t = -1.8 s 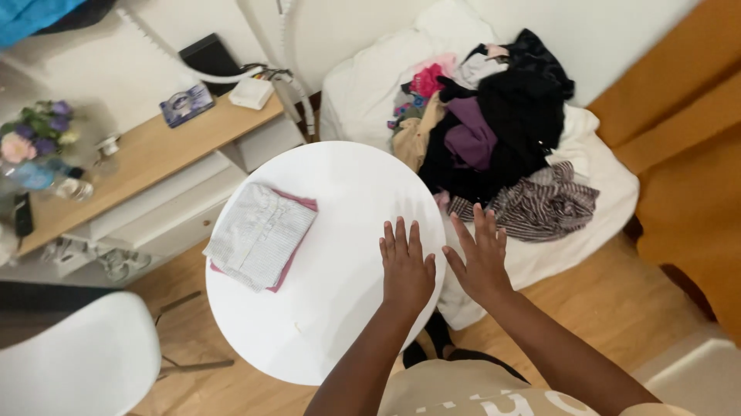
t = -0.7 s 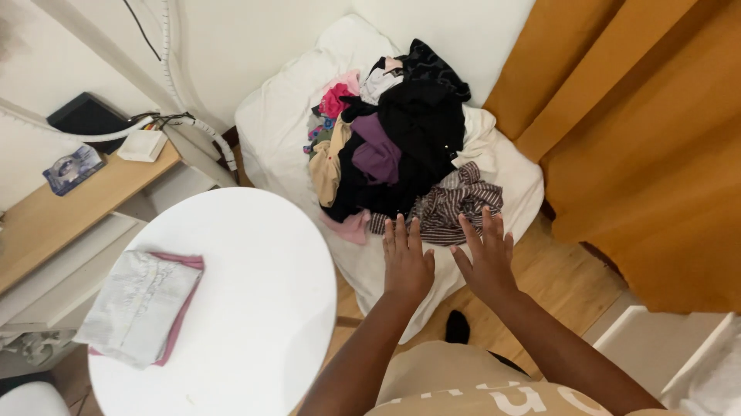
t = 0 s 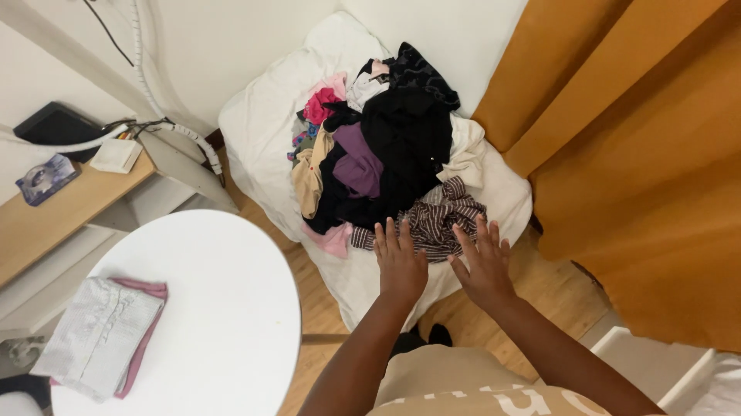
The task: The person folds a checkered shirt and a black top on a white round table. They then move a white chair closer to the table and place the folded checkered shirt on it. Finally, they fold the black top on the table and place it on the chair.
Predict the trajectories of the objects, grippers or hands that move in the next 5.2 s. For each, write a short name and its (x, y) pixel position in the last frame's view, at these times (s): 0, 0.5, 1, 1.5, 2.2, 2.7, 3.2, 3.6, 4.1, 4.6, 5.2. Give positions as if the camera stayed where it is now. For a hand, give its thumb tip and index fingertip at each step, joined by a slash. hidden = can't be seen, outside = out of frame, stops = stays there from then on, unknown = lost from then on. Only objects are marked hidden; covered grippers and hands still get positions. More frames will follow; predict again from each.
black top: (405, 141) (405, 141) (405, 141) (405, 141) (405, 141) (405, 141) (405, 141) (405, 141) (421, 121) (425, 130) (422, 148)
left hand: (424, 252)/(404, 220) (424, 214)/(406, 180) (438, 177)/(418, 150) (479, 140)/(453, 122) (468, 172)/(444, 161) (452, 178)/(433, 171) (433, 177)/(421, 169) (424, 179)/(413, 168) (426, 168)/(409, 157) (426, 135)/(422, 134) (413, 55)/(409, 58)
right hand: (450, 258)/(456, 228) (449, 220)/(455, 191) (467, 183)/(467, 158) (503, 139)/(494, 118) (489, 157)/(482, 140) (476, 169)/(472, 155) (456, 175)/(449, 171) (434, 178)/(431, 178) (425, 166)/(415, 163) (429, 142)/(418, 128) (434, 117)/(424, 104)

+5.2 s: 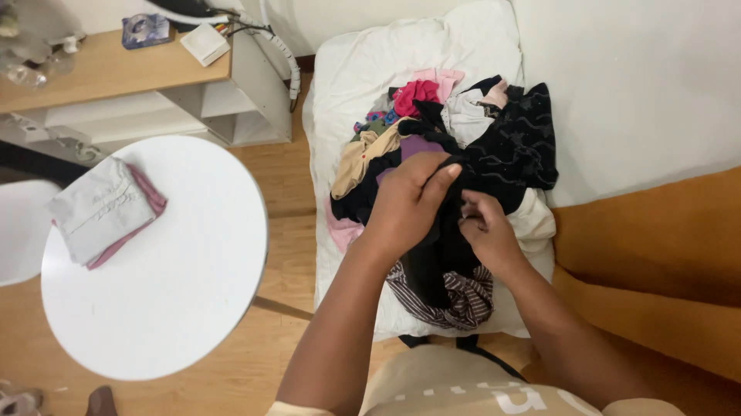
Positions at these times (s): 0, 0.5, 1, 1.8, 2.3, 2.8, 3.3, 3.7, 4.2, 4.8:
black top: (438, 231) (433, 208) (434, 204) (464, 235) (475, 225) (486, 260) (441, 271) (383, 311) (329, 328) (291, 329)
left hand: (454, 168)/(452, 163) (417, 174)/(415, 163) (300, 196)/(307, 192) (492, 260)/(464, 208) (462, 227)/(459, 206) (489, 262)/(481, 238) (434, 291)/(425, 266) (360, 314)/(357, 298) (329, 368)/(318, 342) (224, 353)/(225, 349)
right hand: (464, 220)/(464, 195) (492, 202)/(487, 185) (572, 149)/(563, 127) (480, 220)/(457, 197) (494, 220)/(493, 202) (491, 253)/(491, 235) (449, 275)/(438, 258) (389, 318)/(369, 292) (324, 337)/(313, 319) (326, 304)/(314, 291)

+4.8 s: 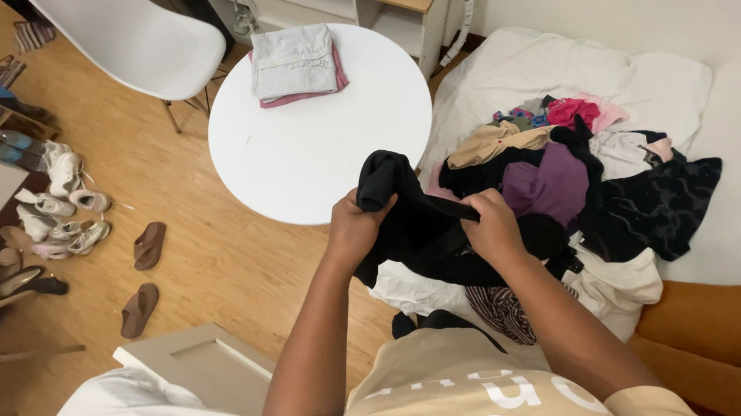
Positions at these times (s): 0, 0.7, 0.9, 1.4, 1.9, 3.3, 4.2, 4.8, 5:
black top: (417, 225) (375, 182) (341, 184) (298, 187) (256, 180) (285, 128) (309, 107) (310, 128) (314, 128)
left hand: (394, 197)/(389, 197) (329, 147)/(331, 147) (285, 144)/(290, 143) (232, 157)/(233, 154) (171, 143)/(173, 137) (176, 56)/(172, 32) (276, 174)/(268, 147) (266, 197)/(260, 165) (269, 199)/(262, 167)
right hand: (463, 221)/(463, 203) (483, 167)/(475, 153) (431, 179)/(433, 165) (389, 168)/(389, 157) (373, 173)/(376, 160) (393, 103)/(390, 86) (330, 188)/(359, 163) (346, 210)/(348, 193) (369, 206)/(373, 185)

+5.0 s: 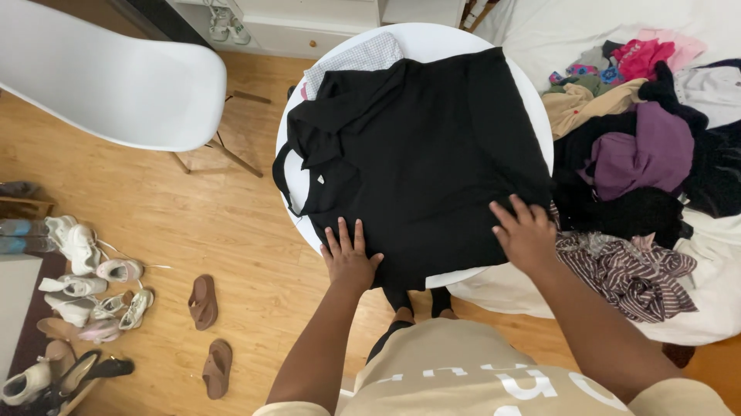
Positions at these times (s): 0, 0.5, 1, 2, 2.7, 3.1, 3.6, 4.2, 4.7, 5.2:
black top: (419, 164) (431, 166) (443, 170) (457, 182) (449, 171) (441, 165) (433, 137) stops
left hand: (382, 257)/(358, 221) (388, 258)/(364, 224) (355, 230)/(346, 209) (343, 152)/(336, 147) (328, 152)/(313, 135) (387, 244)/(378, 219) (400, 248)/(377, 226) (341, 282)/(305, 267) (240, 281)/(202, 267) (187, 249)/(149, 235)
right hand: (496, 232)/(493, 206) (444, 249)/(446, 217) (451, 252)/(453, 209) (380, 200)/(376, 182) (411, 185)/(407, 174) (439, 228)/(433, 201) (454, 245)/(443, 216) (357, 280)/(334, 255) (261, 277)/(237, 256) (208, 239)/(187, 219)

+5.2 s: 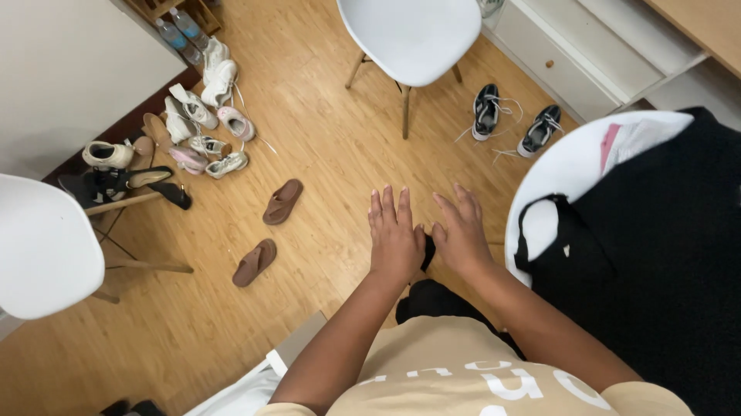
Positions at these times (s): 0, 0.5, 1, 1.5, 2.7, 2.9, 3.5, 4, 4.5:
white plastic chair: (409, 32) (409, 32) (409, 32) (409, 32) (409, 32) (409, 32) (407, 41) (411, 47) (419, 47)
left hand: (420, 228)/(403, 190) (418, 159)/(402, 121) (379, 106)/(366, 72) (359, 70)/(353, 37) (401, 73)/(402, 55) (407, 76)/(411, 62) (402, 94)/(404, 79) (397, 129)/(411, 114) (398, 134)/(416, 129)
right hand: (435, 228)/(437, 197) (426, 165)/(429, 135) (395, 116)/(399, 86) (378, 86)/(386, 60) (413, 90)/(419, 89) (416, 77)/(421, 78) (424, 102)/(429, 103) (431, 143)/(435, 146) (437, 157)/(441, 161)

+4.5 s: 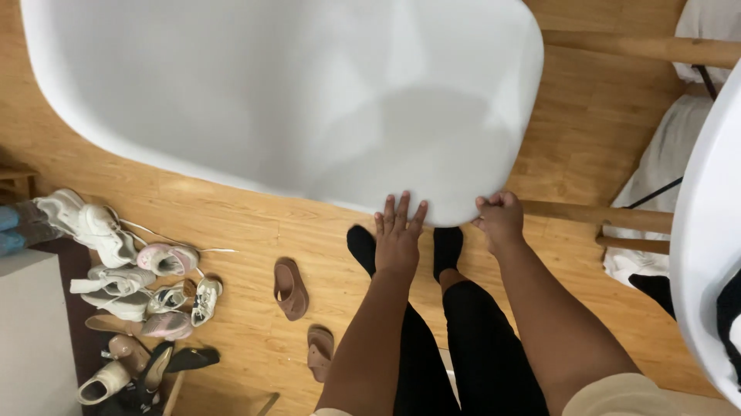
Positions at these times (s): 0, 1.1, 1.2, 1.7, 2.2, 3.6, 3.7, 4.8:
black top: (729, 318) (729, 318) (729, 318) (729, 318) outside outside outside outside
white plastic chair: (301, 98) (361, 113) stops
left hand: (411, 230)/(423, 201) (574, 346)/(579, 275) (605, 364)/(616, 292) outside outside outside outside outside
right hand: (477, 198)/(489, 199) (587, 330)/(583, 297) (640, 356)/(632, 319) outside outside outside outside outside

